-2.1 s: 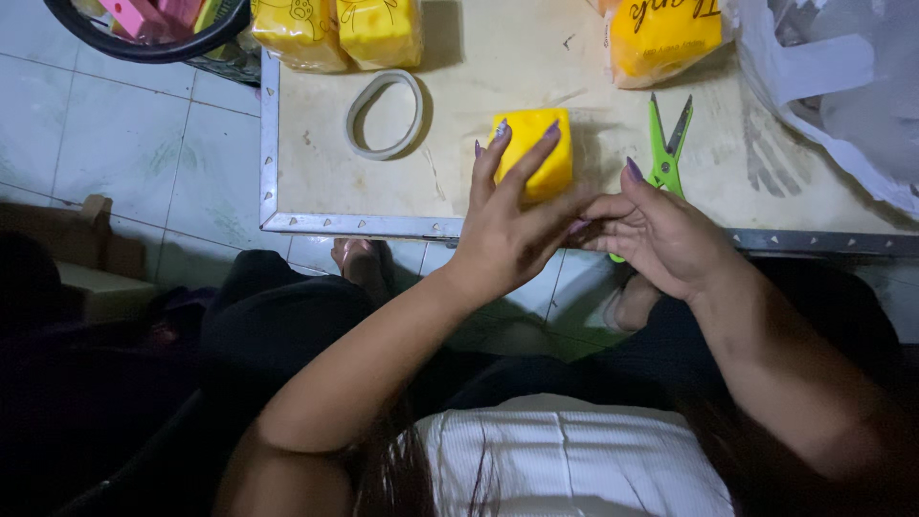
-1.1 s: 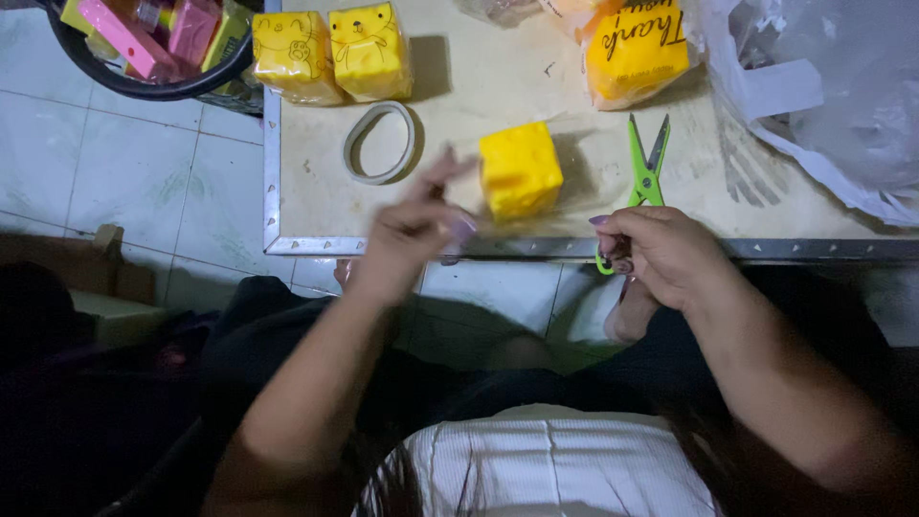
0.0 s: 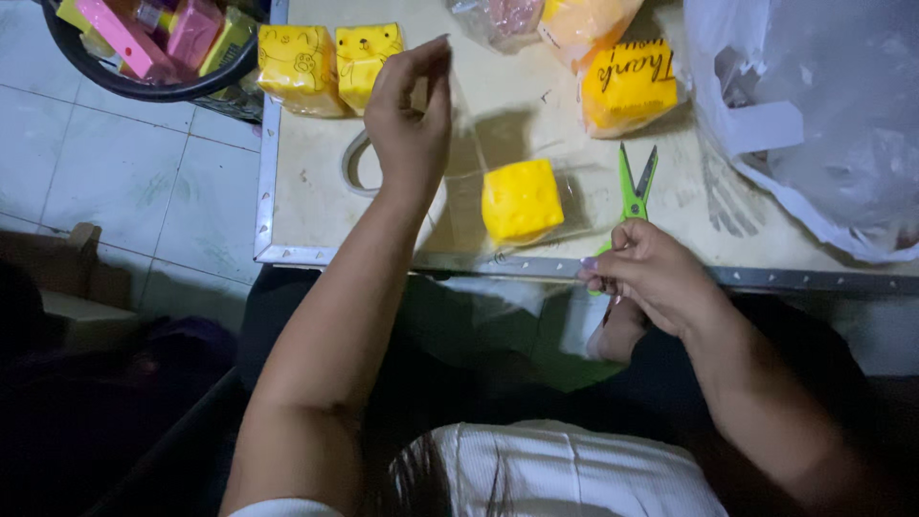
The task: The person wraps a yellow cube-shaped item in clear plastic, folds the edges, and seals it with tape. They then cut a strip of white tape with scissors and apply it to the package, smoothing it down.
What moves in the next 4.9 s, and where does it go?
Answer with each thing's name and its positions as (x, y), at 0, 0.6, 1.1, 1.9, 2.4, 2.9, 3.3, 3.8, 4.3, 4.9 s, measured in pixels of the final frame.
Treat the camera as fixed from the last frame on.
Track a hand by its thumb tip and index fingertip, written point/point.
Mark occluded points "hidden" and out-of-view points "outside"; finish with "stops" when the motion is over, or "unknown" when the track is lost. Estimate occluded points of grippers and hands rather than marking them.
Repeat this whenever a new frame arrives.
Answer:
left hand: (444, 69)/(442, 48) (447, 109)/(468, 86) (475, 139)/(466, 127) (407, 167)/(420, 136) (406, 196)/(402, 181) (417, 200)/(430, 168) (439, 208)/(426, 178) (477, 233)/(480, 231) (475, 239)/(480, 232) (478, 229)/(479, 233)
right hand: (595, 261)/(611, 252) (622, 238)/(583, 241) (604, 241)/(598, 229) (579, 213)/(573, 203) (591, 207)/(579, 202) (601, 214)/(599, 217) (601, 206)/(597, 210) (598, 208)/(587, 206) (587, 210)/(583, 213) (591, 213)/(586, 209)

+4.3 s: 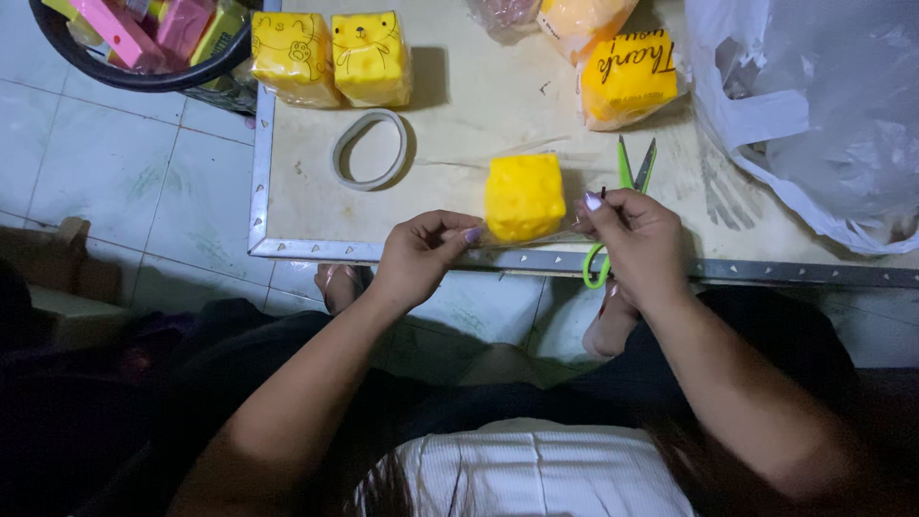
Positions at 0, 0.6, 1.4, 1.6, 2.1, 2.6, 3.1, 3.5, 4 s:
left hand: (474, 234)/(479, 226) (477, 224)/(477, 227) (477, 189)/(480, 206) (476, 183)/(481, 198) (485, 250)/(487, 214) (482, 240)/(482, 234) (481, 234)/(477, 244) (477, 237)/(485, 253) (473, 241)/(480, 262)
right hand: (591, 205)/(586, 207) (595, 208)/(590, 204) (589, 269)/(576, 253) (596, 290)/(582, 271) (596, 258)/(588, 247) (600, 228)/(595, 217) (595, 211)/(595, 207) (591, 208)/(592, 204) (600, 200)/(626, 183)

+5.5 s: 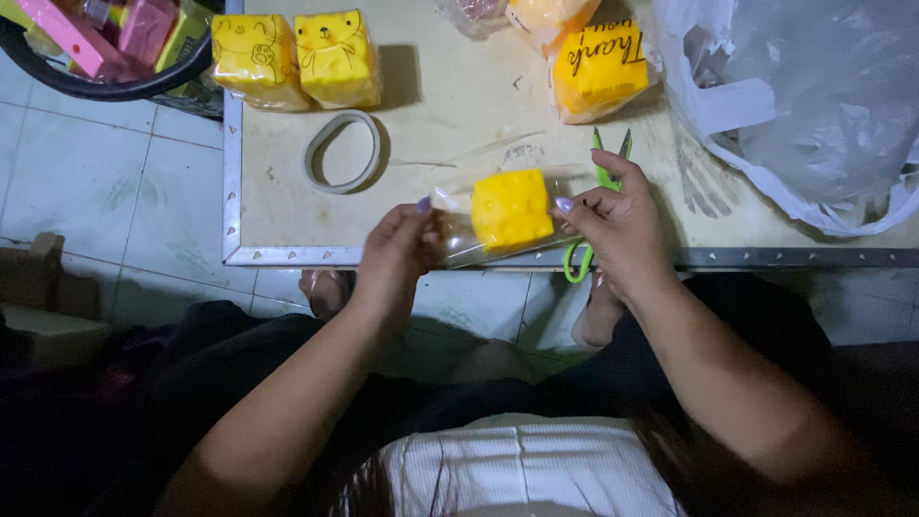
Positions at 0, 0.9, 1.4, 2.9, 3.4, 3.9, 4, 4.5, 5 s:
yellow cube in clear plastic wrap: (511, 210) (504, 205) (501, 169) (480, 167) (471, 165) (472, 167) (471, 169) (463, 174) (460, 178)
left hand: (424, 207)/(434, 220) (433, 190)/(419, 169) (448, 187)/(429, 149) (455, 220)/(434, 158) (453, 226)/(443, 155) (442, 221)/(461, 179) (444, 222)/(464, 182) (453, 238)/(460, 207) (447, 233)/(457, 216)
right hand: (566, 206)/(592, 160) (566, 183)/(576, 142) (569, 140)/(625, 64) (491, 209)/(533, 128) (497, 226)/(507, 138) (489, 226)/(484, 143) (488, 235)/(480, 148) (474, 247)/(457, 159) (474, 154)/(468, 121)

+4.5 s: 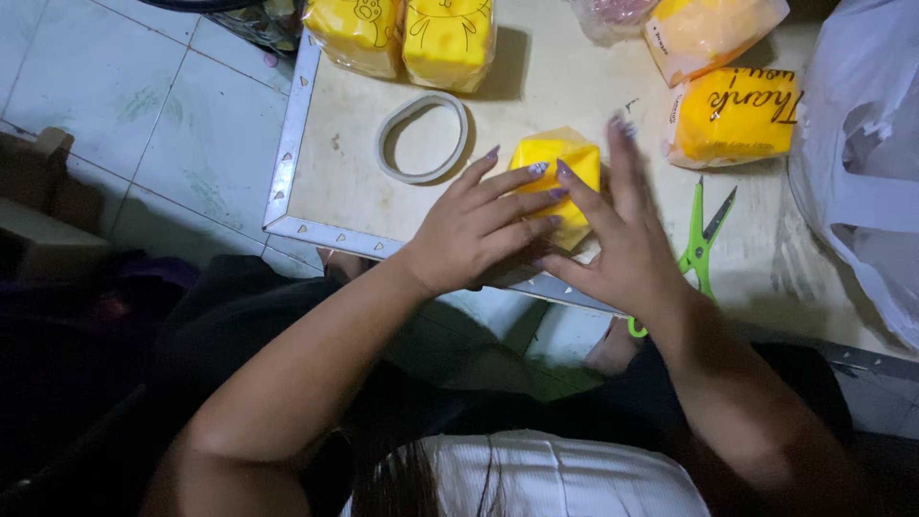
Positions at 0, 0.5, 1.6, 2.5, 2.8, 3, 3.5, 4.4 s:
yellow cube in clear plastic wrap: (557, 184) (550, 189) (553, 193) (547, 219) (548, 213) (555, 207) (558, 190) (555, 187)
left hand: (530, 250)/(550, 221) (526, 244)/(544, 230) (530, 247)/(546, 234) (519, 279)/(532, 273) (524, 275)/(539, 264) (528, 266)/(549, 249) (555, 235)/(547, 219) (540, 215)/(531, 211)
right hand: (540, 259)/(556, 166) (574, 164)/(578, 127) (566, 166)/(557, 137) (573, 251)/(566, 238) (580, 238)/(573, 226) (582, 240)/(575, 215) (578, 233)/(571, 192) (569, 222)/(575, 184)

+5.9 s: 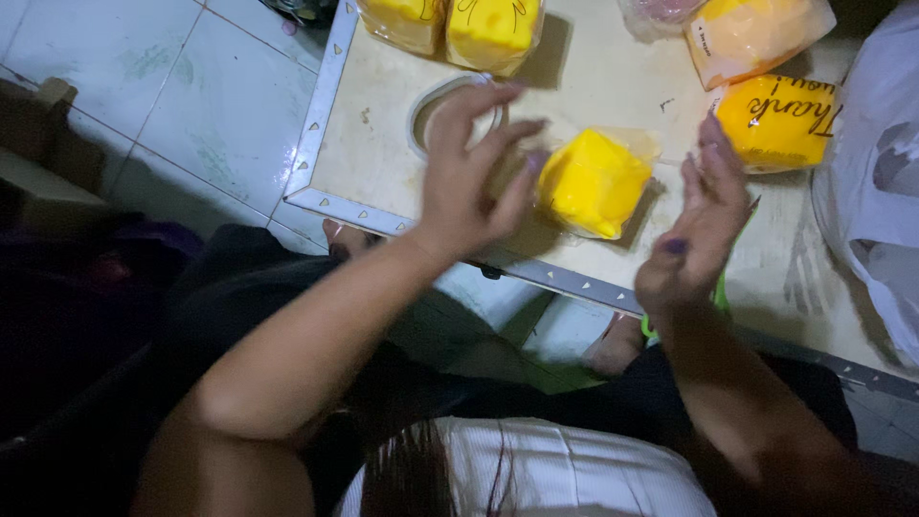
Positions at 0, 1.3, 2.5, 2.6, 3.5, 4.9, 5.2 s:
white tape roll: (448, 115) (622, 125) (692, 130) (665, 115) (657, 79) (632, 195) (615, 198)
left hand: (529, 165)/(534, 119) (505, 55)/(530, 67) (640, 172)/(662, 102) (628, 139)/(639, 90) (614, 125)/(612, 43) (558, 44)/(540, 63) (563, 34)/(549, 46)
right hand: (664, 224)/(709, 153) (641, 191)/(642, 168) (846, 91)/(730, 100) (804, 88)/(683, 90) (649, 173)/(677, 138) (616, 193)/(645, 211) (598, 193)/(615, 219)

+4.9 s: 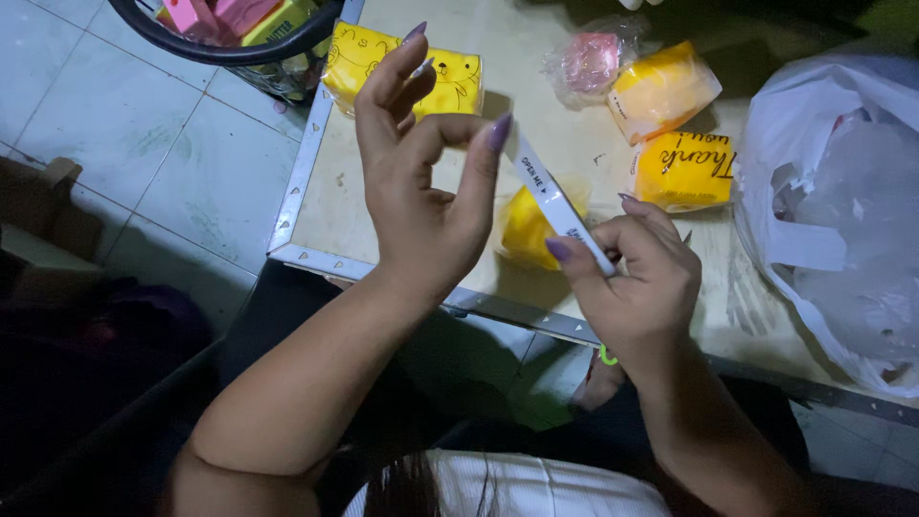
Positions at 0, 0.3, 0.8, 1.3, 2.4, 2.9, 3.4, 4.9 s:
white tape roll: (582, 241) (570, 244) (503, 199) (502, 169) (481, 191) (488, 220) (476, 248) (476, 197)
green scissors: (610, 352) (610, 352) (610, 352) (664, 285) (675, 303) (574, 273) (542, 281) (634, 246)
white "OPEN ME" tape strip: (528, 165) (525, 170) (506, 149) hidden (492, 143) (507, 185) (513, 192) (501, 103)
left hand: (495, 132)/(483, 145) (496, 126)/(488, 133) (505, 122)/(504, 117) (516, 140)/(507, 134) (475, 122)/(480, 118) (510, 155)/(507, 157) (520, 166)/(519, 167) (438, 74)/(462, 89)
right hand: (560, 242)/(587, 256) (548, 242)/(567, 263) (634, 253)/(665, 270) (640, 331)/(676, 310) (693, 352)/(710, 304) (598, 327)/(623, 218) (574, 326)/(586, 235) (631, 309)/(641, 297)

